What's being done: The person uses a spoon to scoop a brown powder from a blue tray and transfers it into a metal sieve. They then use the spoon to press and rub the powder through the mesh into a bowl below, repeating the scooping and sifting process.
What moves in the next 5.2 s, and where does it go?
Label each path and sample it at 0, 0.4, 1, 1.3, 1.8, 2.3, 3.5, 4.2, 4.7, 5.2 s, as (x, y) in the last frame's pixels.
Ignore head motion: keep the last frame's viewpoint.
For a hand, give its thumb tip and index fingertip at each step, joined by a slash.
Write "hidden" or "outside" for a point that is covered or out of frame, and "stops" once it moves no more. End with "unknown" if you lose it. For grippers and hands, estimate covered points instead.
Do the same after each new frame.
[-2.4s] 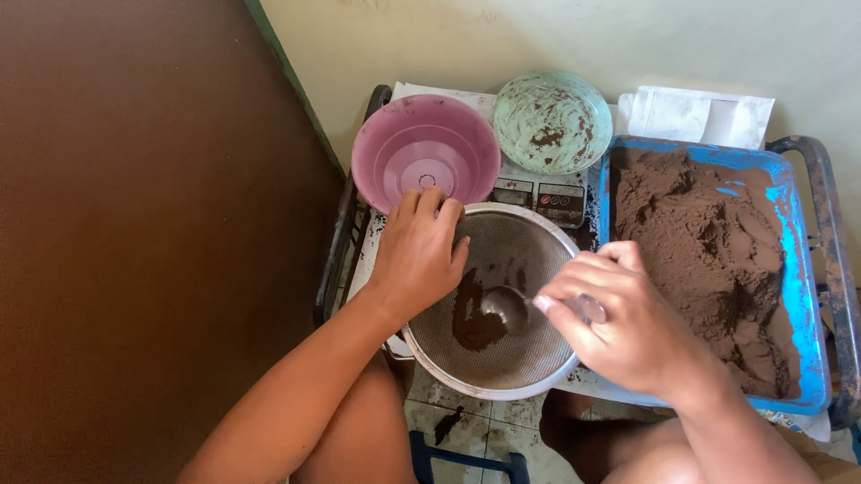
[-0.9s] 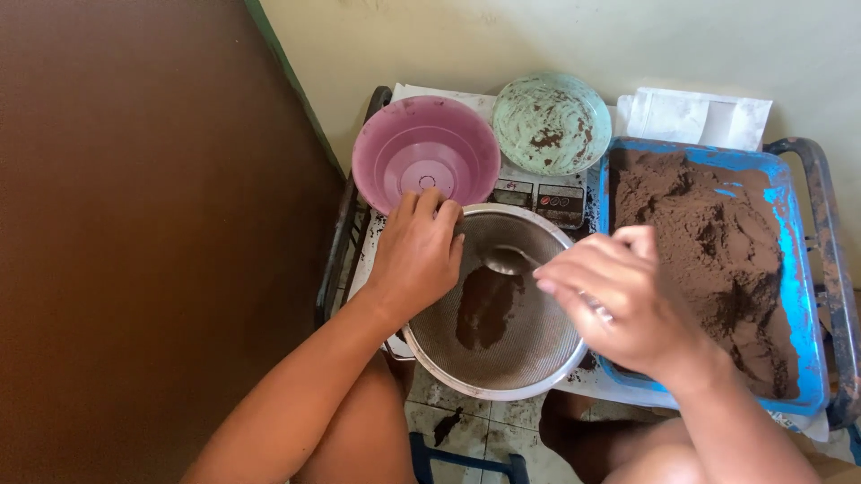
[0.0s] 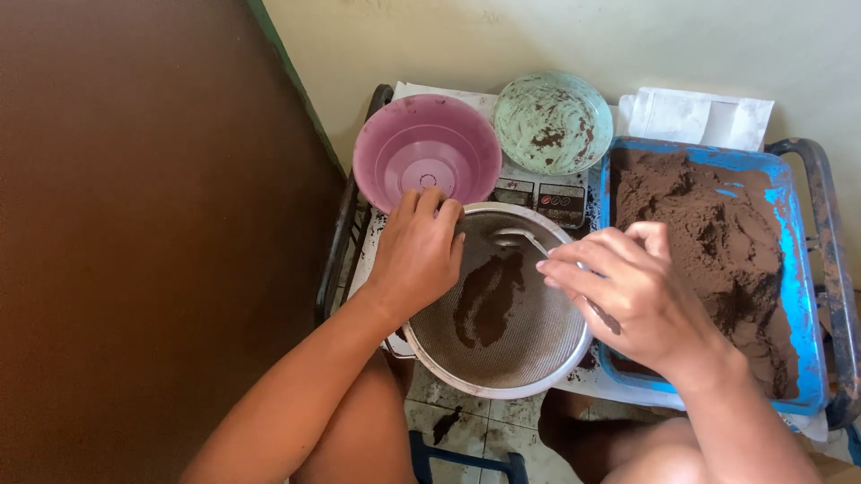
metal spoon: (552, 258) (545, 280) (549, 272) (549, 288) (557, 256) (551, 279) (543, 298) (541, 328) (556, 264) (565, 270)
left hand: (458, 234)/(453, 221) (459, 234)/(453, 221) (460, 236)/(453, 222) (460, 238)/(454, 210) (453, 237)/(457, 218) (443, 239)/(437, 219) (460, 291)/(438, 234) (462, 334)/(432, 257) (482, 412)/(436, 267) (480, 427)/(446, 266)
right hand: (563, 275)/(545, 275) (546, 301)/(541, 295) (557, 295)/(542, 286) (551, 304)/(539, 295) (560, 262)/(549, 260) (558, 286)/(543, 283) (559, 328)/(537, 312) (556, 338)/(534, 328) (568, 292)/(551, 271) (574, 297)/(548, 271)

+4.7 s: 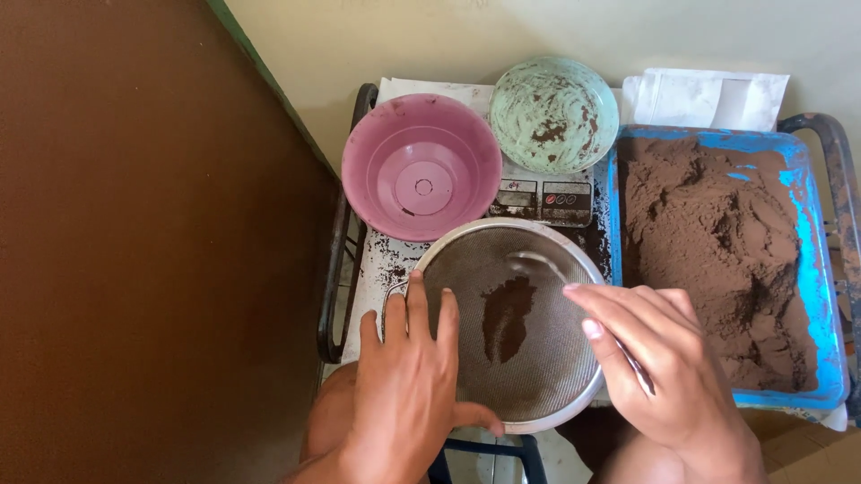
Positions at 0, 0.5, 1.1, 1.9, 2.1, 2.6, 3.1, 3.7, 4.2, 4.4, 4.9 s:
metal spoon: (576, 293) (587, 303) (566, 319) (580, 320) (581, 307) (580, 333) (580, 310) (570, 326) (558, 334) (590, 301) (594, 383)
left hand: (501, 436)/(443, 293) (500, 452)/(454, 291) (503, 450)/(457, 296) (504, 446)/(456, 296) (504, 444)/(456, 296) (500, 440)/(452, 297) (504, 431)/(454, 295) (498, 392)/(443, 284) (498, 366)/(443, 279) (506, 356)/(438, 274) (477, 385)/(443, 406)
right hand: (591, 324)/(570, 300) (599, 333)/(569, 304) (584, 339)/(569, 334) (598, 336)/(582, 334) (597, 329)/(580, 324) (588, 342)/(574, 340) (595, 333)/(582, 327) (580, 336)/(563, 328) (577, 353)/(558, 345) (611, 328)/(592, 317) (613, 393)/(593, 386)

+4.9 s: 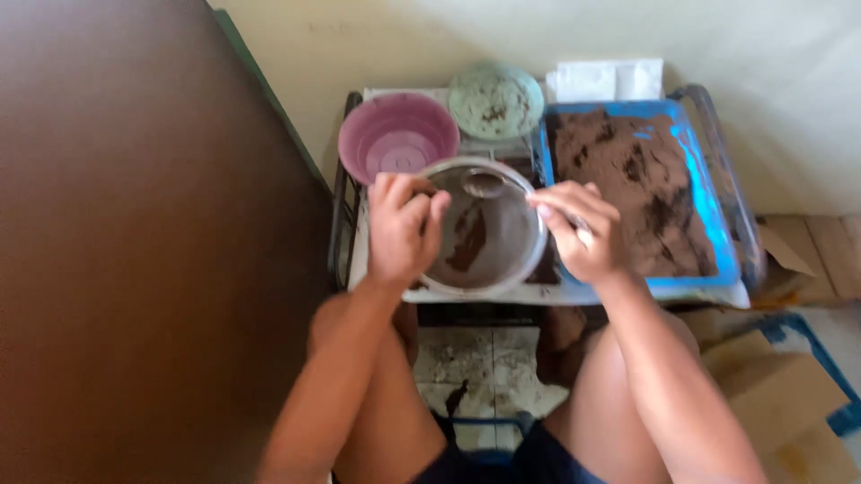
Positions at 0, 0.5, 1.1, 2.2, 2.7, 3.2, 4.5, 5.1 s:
metal spoon: (527, 198) (574, 289) (613, 286) (595, 266) (622, 263) (635, 238) (620, 233) (610, 235)
blue plastic stool: (484, 433) (484, 433) (484, 433) (482, 413) (522, 375) stops
left hand: (448, 195)/(428, 224) (420, 341)/(411, 331) (415, 370)/(408, 361) (502, 397)/(481, 398) (453, 360)/(457, 360) (405, 340)/(413, 337) (405, 372)/(408, 369) (425, 377)/(425, 369)
right hand: (541, 203)/(527, 199) (600, 307)/(582, 300) (651, 312)/(630, 300) (634, 291)/(612, 282) (665, 291)/(642, 276) (675, 266)/(656, 258) (668, 266)/(648, 248) (657, 267)/(629, 246)

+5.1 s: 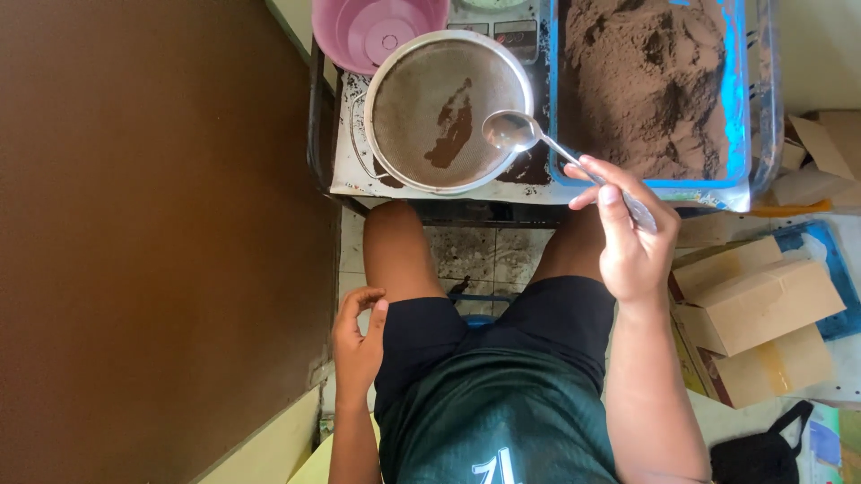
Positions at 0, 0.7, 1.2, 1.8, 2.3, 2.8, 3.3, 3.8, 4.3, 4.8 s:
metal spoon: (558, 149) (542, 127) (491, 99) (469, 139) (482, 98) (464, 146) (486, 130) (469, 133) (480, 132) (456, 146)
left hand: (380, 299)/(383, 291) (402, 200)/(384, 177) (450, 193)/(358, 123) (471, 191)/(372, 131) stops
right hand: (605, 185)/(579, 161) (585, 157)/(558, 136) (507, 124)/(501, 101) (493, 179)/(479, 157) (505, 132)/(488, 112) (489, 178)/(474, 164) (512, 160)/(498, 146) (490, 156)/(475, 147) (498, 172)/(485, 150) (471, 182)/(459, 165)

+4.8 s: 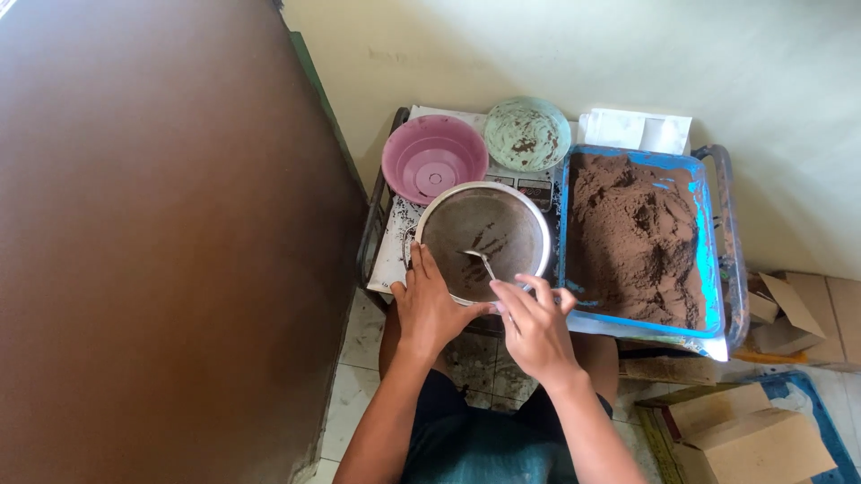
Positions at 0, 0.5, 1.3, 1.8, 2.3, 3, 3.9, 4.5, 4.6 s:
metal spoon: (491, 273) (495, 276) (500, 276) (501, 274) (514, 245) (499, 276) (510, 266) (504, 262) (502, 259)
right hand: (500, 303)/(491, 288) (506, 310)/(498, 291) (515, 310)/(502, 291) (516, 306)/(505, 289) (525, 279)/(517, 259) (520, 298)/(504, 288) (526, 294)/(515, 279) stops

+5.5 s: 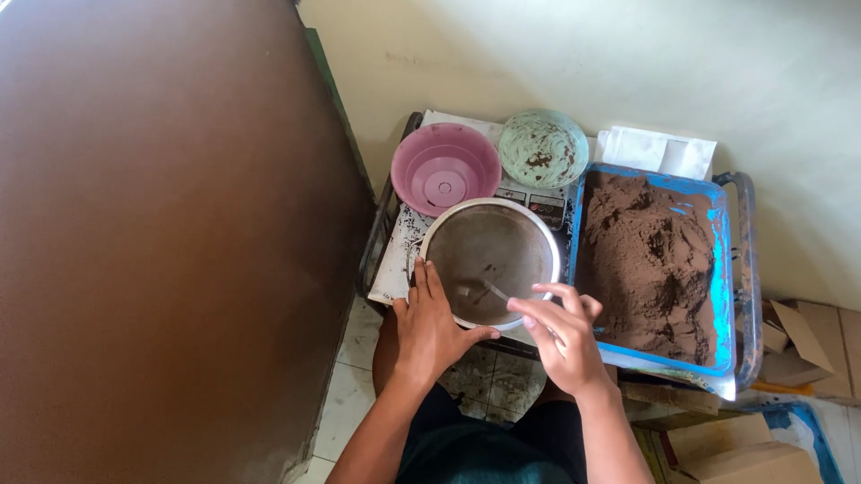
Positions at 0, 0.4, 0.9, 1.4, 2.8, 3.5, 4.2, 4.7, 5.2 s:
metal spoon: (500, 294) (522, 286) (528, 273) (517, 288) (683, 300) (579, 274) (694, 291) (685, 301) (688, 281)
right hand: (527, 315)/(509, 305) (539, 309)/(527, 297) (539, 304)/(530, 285) (538, 315)/(523, 300) (694, 330)/(685, 314) (599, 315)/(591, 293) (701, 329)/(707, 308) (696, 331)/(691, 312) (711, 328)/(711, 302)

